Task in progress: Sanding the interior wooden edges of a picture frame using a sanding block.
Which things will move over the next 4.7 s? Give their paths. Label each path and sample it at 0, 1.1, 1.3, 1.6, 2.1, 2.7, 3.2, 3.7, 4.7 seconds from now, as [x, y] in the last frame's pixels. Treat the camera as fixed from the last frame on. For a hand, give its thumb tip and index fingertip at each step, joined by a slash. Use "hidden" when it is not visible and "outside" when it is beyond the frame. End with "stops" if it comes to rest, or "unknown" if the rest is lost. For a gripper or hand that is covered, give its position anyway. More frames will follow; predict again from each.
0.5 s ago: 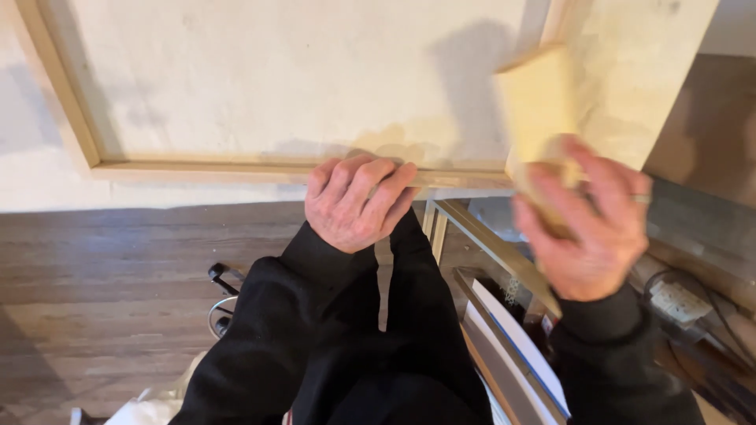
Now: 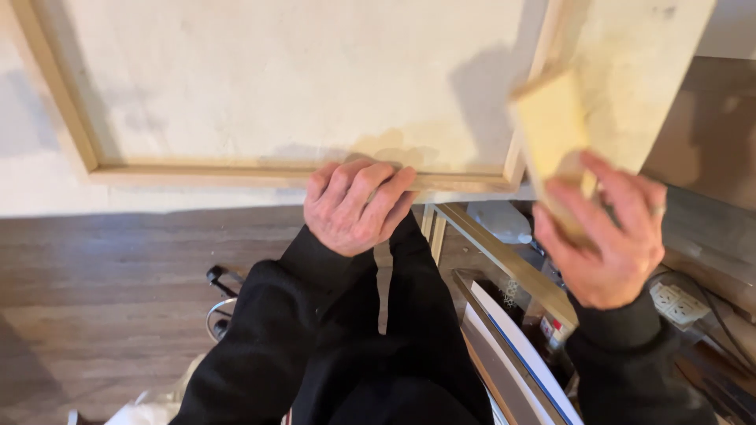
yellow sanding block: [560, 153] [535, 172] [495, 191] [685, 237] [663, 249] [660, 244] [669, 221] outside outside
left hand: [403, 184]/[404, 168] [402, 185]/[403, 169] [407, 186]/[409, 171] [428, 204]/[441, 188] [496, 231]/[515, 200] [541, 249]/[571, 218] [547, 271]/[568, 242] [515, 208]/[496, 193] [521, 213]/[498, 196]
right hand: [541, 210]/[552, 184] [529, 223]/[539, 203] [503, 245]/[504, 223] [653, 275]/[684, 261] [640, 283]/[663, 263] [654, 286]/[676, 246] [652, 264]/[691, 225] [544, 65]/outside outside

